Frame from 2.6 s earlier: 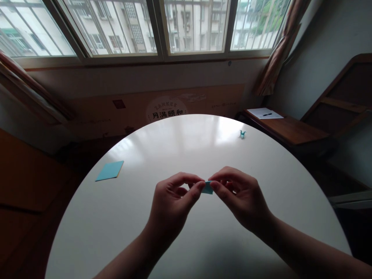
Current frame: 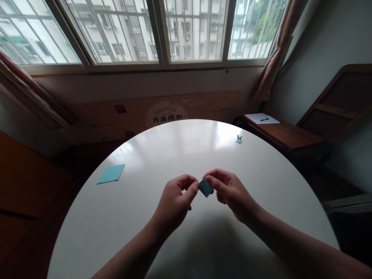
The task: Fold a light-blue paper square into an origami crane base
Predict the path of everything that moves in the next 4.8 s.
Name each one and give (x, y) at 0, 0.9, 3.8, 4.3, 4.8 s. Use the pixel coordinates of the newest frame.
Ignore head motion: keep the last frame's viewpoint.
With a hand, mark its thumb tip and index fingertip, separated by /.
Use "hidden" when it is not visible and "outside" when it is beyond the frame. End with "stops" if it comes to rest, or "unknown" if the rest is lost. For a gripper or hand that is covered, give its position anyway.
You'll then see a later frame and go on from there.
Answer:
folded light-blue origami paper: (206, 187) (200, 185) hidden (197, 190) (197, 190)
left hand: (202, 183)/(201, 190) (199, 177)/(199, 179) unknown
right hand: (205, 178)/(202, 183) (203, 180)/(202, 182) (221, 199)/(206, 212) (197, 184)/(197, 185) (200, 186)/(200, 190)

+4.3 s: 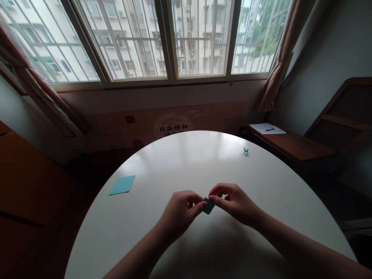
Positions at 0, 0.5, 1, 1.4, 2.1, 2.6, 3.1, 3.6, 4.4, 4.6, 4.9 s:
folded light-blue origami paper: (208, 205) (210, 206) (212, 207) (214, 212) (213, 215) (214, 211) (212, 204) (211, 199) (211, 204) (210, 207) (211, 209)
left hand: (207, 203)/(207, 208) (209, 204)/(209, 207) (207, 205)/(208, 211) (208, 211)/(208, 213) (203, 218)/(204, 219) (213, 204)/(210, 209) (213, 205)/(210, 209) (206, 201)/(209, 198) (209, 204)/(210, 204) (208, 207)/(209, 205) (211, 204)/(209, 202)
right hand: (209, 199)/(208, 200) (212, 202)/(212, 205) (215, 201)/(215, 202) (215, 208)/(216, 211) (222, 210)/(220, 212) (213, 205)/(213, 206) (213, 201)/(213, 200) (213, 204)/(212, 193) (212, 206)/(212, 203) (212, 208)/(213, 202) (215, 210)/(213, 207)

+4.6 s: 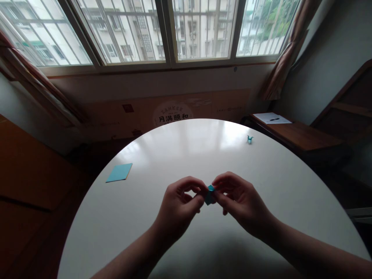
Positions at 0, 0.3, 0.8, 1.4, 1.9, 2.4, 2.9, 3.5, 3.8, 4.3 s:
folded light-blue origami paper: (209, 195) (210, 197) (209, 194) (210, 195) (208, 194) (209, 192) (207, 193) (207, 194) (205, 190) (205, 185)
left hand: (207, 195)/(208, 193) (210, 191)/(208, 190) (210, 185)/(212, 194) (211, 191)/(211, 193) (210, 188)/(208, 186) (212, 191)/(212, 195) (211, 191)/(210, 194) (209, 190)/(208, 194) (208, 185)/(205, 191) (205, 184)/(203, 188)
right hand: (211, 196)/(213, 189) (214, 198)/(212, 195) (215, 197)/(210, 193) (213, 195)/(213, 186) (212, 194)/(210, 191) (212, 197)/(212, 190) (211, 200)/(210, 192) (209, 197)/(208, 197) (211, 193)/(206, 189) (212, 196)/(215, 178)

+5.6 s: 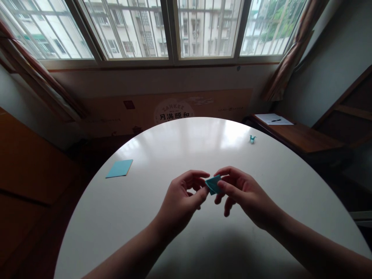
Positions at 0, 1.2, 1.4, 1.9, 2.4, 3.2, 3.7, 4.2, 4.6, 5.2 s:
folded light-blue origami paper: (213, 184) (212, 187) (212, 187) (211, 189) (207, 188) (209, 183) (218, 192) stops
left hand: (214, 189)/(211, 180) (213, 187)/(210, 190) (214, 189)/(210, 193) (212, 186)/(210, 191) (210, 185)/(208, 189) (210, 183)/(208, 186) (215, 187)/(210, 180) (213, 193)/(218, 190) stops
right hand: (218, 186)/(213, 180) (214, 191)/(213, 191) (215, 188)/(213, 187) (215, 187)/(210, 190) (212, 190)/(208, 194) (214, 188)/(210, 188) (218, 184)/(218, 191) stops

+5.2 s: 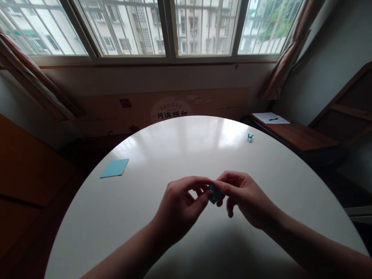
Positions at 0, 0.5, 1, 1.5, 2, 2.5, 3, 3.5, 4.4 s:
folded light-blue origami paper: (213, 193) (208, 184) (207, 181) (204, 181) (210, 187) (210, 191) (209, 188) (209, 190) (208, 187)
left hand: (211, 194)/(216, 188) (207, 185)/(201, 173) (212, 189)/(205, 171) (209, 183)/(206, 185) (216, 192)/(209, 196) (212, 187)/(211, 193) (212, 187)/(211, 193) (213, 188)/(212, 194) (206, 179)/(209, 192)
right hand: (216, 186)/(214, 192) (207, 201)/(204, 186) (214, 184)/(210, 177) (216, 185)/(209, 171) (214, 187)/(207, 182) (212, 193)/(206, 187) (213, 188)/(211, 189) (210, 192)/(210, 190) (210, 189)/(210, 194)

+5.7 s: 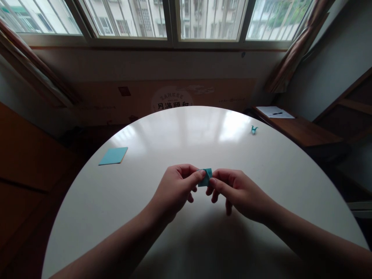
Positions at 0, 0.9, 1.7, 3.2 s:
folded light-blue origami paper: (205, 177) (210, 182) (207, 172) (218, 187)
left hand: (209, 172)/(205, 182) (212, 177)/(211, 184) (206, 170)/(203, 176) (211, 183)/(210, 189)
right hand: (208, 182)/(203, 187) (209, 180)/(211, 184) (211, 184)/(208, 179) (213, 192)/(215, 196)

